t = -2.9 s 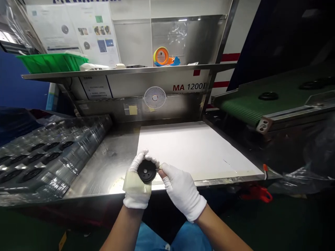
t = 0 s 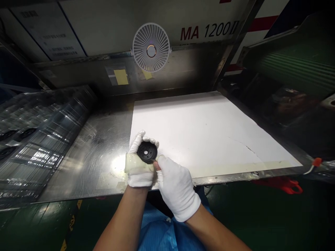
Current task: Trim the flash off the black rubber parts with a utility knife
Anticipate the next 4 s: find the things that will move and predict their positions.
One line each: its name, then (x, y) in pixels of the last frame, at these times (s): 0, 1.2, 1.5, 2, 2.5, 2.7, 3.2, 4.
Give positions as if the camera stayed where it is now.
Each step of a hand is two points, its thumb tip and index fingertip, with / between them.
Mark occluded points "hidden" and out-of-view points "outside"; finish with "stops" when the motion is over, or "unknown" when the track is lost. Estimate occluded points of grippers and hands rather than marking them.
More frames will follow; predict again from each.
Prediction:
black round rubber part: (147, 151) (148, 156) (148, 154) (145, 156) (143, 154) (140, 155) (165, 135) (172, 140)
white utility knife: (154, 161) (160, 160) (155, 164) (155, 163) (159, 161) (170, 160) (200, 151) (198, 155)
left hand: (143, 136)/(142, 134) (144, 139)/(143, 136) (143, 142)/(144, 135) (141, 141)/(142, 137) (137, 141)/(139, 137) (137, 141)/(135, 136) (160, 125)/(160, 117) (166, 130)/(164, 119)
right hand: (158, 164)/(157, 168) (162, 163)/(161, 166) (158, 166)/(158, 173) (158, 166)/(157, 171) (163, 163)/(163, 173) (178, 156)/(169, 164) (200, 153)/(191, 148) (192, 148)/(188, 152)

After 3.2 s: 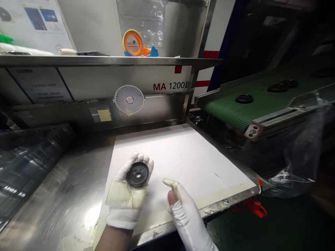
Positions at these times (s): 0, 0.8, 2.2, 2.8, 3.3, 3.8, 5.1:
black round rubber part: (138, 174) (145, 178) (122, 187) (87, 170) (81, 175) stops
black round rubber part: (244, 99) (244, 99) (244, 99) (197, 140) (149, 182) (119, 199) (125, 197)
white utility knife: (170, 186) (169, 190) (260, 104) (202, 138) (153, 167) (147, 194) (139, 204)
left hand: (134, 164)/(134, 155) (140, 168)/(140, 156) (120, 178)/(123, 165) (86, 166)/(92, 155) (124, 169)/(136, 165) (115, 184)/(117, 175) (122, 181)/(123, 175)
right hand: (168, 189)/(163, 183) (163, 184)/(162, 188) (252, 109)/(251, 108) unknown

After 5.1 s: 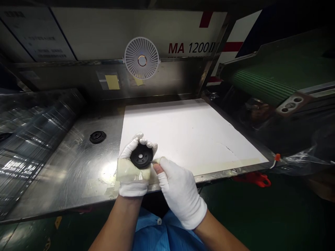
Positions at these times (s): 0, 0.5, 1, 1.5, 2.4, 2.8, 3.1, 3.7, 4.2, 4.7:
black round rubber part: (141, 155) (142, 153) (143, 156) (143, 156) (144, 155) stops
left hand: (140, 141)/(140, 136) (139, 139)/(139, 135) (141, 139)/(142, 135) (139, 143)/(144, 134) (139, 141)/(143, 135) (139, 140)/(140, 133) (141, 138)/(144, 135) (143, 139)/(144, 134) (144, 143)/(149, 133) (144, 140)/(146, 132)

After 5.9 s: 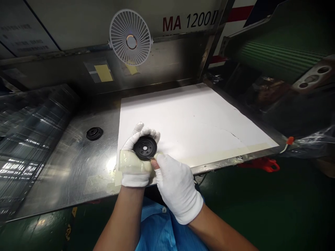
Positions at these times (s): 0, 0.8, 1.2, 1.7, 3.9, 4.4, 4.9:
black round rubber part: (145, 148) (142, 150) (143, 150) (142, 149) (122, 162) (124, 163) (130, 169)
white utility knife: (152, 158) (157, 155) (159, 152) (156, 153) hidden hidden (196, 179)
left hand: (140, 134)/(141, 126) (137, 133)/(139, 130) (139, 132)/(141, 129) (138, 132)/(140, 129) (108, 138)/(117, 133) (122, 141)/(122, 137) (122, 146)/(133, 141)
right hand: (157, 161)/(157, 168) (161, 157)/(162, 165) stops

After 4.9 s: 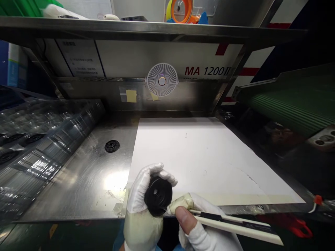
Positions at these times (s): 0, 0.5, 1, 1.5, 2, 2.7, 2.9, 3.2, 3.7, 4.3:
black round rubber part: (158, 195) (164, 193) (160, 194) (164, 216) (165, 227) (169, 238) (169, 238) (171, 242) (170, 239) (164, 211)
white utility knife: (222, 222) (228, 209) (231, 198) (201, 189) (202, 191) (200, 195) (202, 195) (201, 195) (202, 196) (213, 196)
left hand: (154, 171)/(161, 168) (156, 171)/(164, 161) (153, 181)/(167, 173) (161, 187)/(181, 217) (163, 192)/(186, 220) (168, 199)/outside (169, 198)/outside (169, 201)/outside (167, 199)/outside (178, 204)/(184, 204)
right hand: (179, 205)/(174, 214) (210, 195)/(191, 188) (199, 194)/(196, 190) (176, 196)/(178, 209) (175, 203)/(177, 207) (176, 213)/(183, 229) (176, 213)/(188, 236) (177, 221)/(182, 225) (178, 217)/(183, 222) (193, 192)/(192, 190)

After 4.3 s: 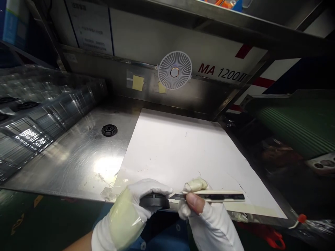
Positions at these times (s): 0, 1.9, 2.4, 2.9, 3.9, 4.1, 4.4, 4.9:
black round rubber part: (154, 202) hidden hidden (100, 132) stops
black round rubber part: hidden outside (309, 137) (230, 154) (153, 172) (156, 169) (156, 165) (154, 169)
white utility knife: (209, 197) outside outside (232, 136) (165, 170) (165, 172) (163, 173) (163, 176)
right hand: (190, 189)/(187, 187) outside outside (236, 146)/(225, 147) (166, 174)/(169, 181) (167, 176)/(168, 181) (164, 178)/(163, 185) (164, 179)/(164, 185)

